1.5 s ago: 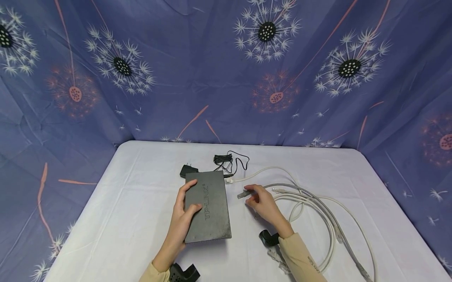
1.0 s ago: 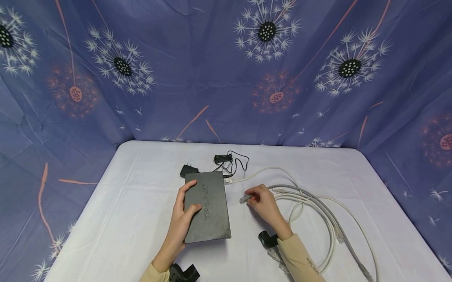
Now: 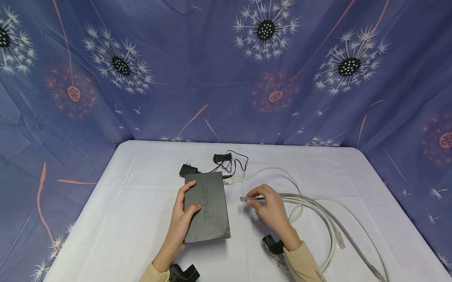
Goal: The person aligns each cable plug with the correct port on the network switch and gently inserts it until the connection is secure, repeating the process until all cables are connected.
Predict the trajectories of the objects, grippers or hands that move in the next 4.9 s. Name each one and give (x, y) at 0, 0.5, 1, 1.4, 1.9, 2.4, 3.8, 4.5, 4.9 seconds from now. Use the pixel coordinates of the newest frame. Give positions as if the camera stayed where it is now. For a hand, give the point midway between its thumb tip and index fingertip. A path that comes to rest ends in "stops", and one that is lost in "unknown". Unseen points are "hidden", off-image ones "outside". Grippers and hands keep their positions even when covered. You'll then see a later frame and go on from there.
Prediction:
right hand: (251, 200) (250, 200) (250, 195) (246, 191) (244, 190) (242, 191) (243, 188) (246, 186) (255, 189)

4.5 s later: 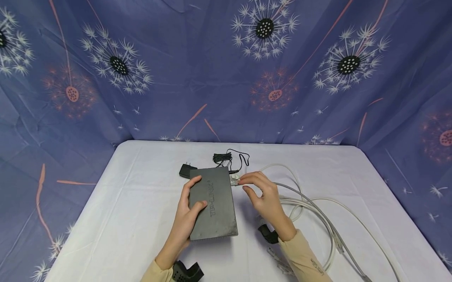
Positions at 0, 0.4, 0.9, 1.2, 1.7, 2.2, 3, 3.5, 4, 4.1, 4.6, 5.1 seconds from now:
short off-white ethernet cable: hidden hidden hidden hidden hidden (310, 207) (311, 207) (310, 206) (307, 205) (306, 205) (298, 202) (291, 202)
right hand: (245, 186) (255, 188) (263, 202) (267, 209) (270, 208) (273, 203) (277, 200) (276, 202) (273, 204) (273, 204) (269, 203) (266, 204)

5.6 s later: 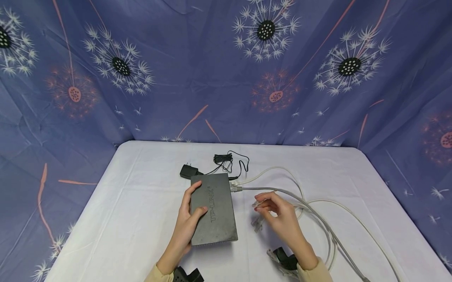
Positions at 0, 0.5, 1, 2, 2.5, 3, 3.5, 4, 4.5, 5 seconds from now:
short off-white ethernet cable: (287, 204) (284, 202) (283, 204) (282, 204) (281, 203) (280, 203) (280, 201) stops
right hand: (261, 208) (254, 202) (253, 200) (247, 198) (245, 198) (244, 197) (242, 196) (242, 196) (241, 195) (238, 194)

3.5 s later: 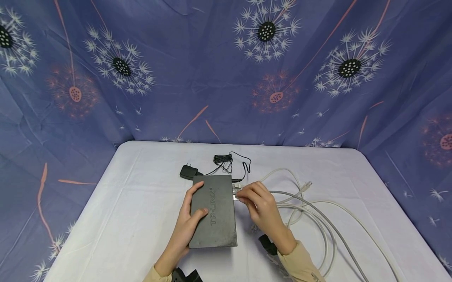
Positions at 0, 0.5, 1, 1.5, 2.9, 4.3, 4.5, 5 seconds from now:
right hand: (242, 197) (242, 197) (241, 196) (239, 195) (255, 196) (263, 214) (262, 215) (261, 218)

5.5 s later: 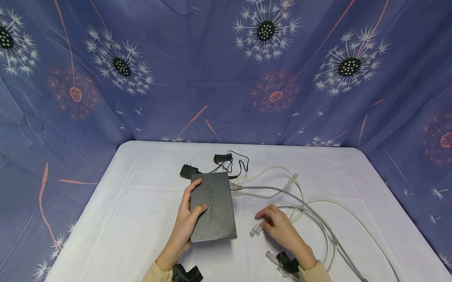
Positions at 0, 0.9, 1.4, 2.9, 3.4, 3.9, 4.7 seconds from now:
white ethernet cable: (333, 237) (333, 236) (332, 233) (336, 229) stops
right hand: (263, 222) (261, 220) (263, 215) (258, 210) (254, 206) (252, 205) (250, 206)

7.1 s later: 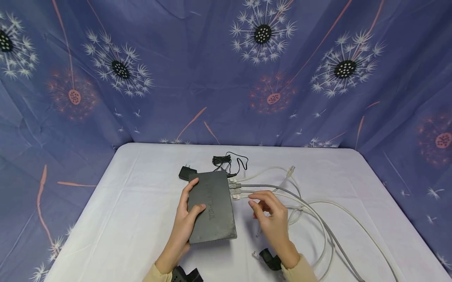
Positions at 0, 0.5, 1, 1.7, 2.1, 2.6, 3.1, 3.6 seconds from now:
right hand: (255, 202) (266, 202) (278, 206) (275, 218) (269, 223) (264, 228) (266, 231) (269, 232)

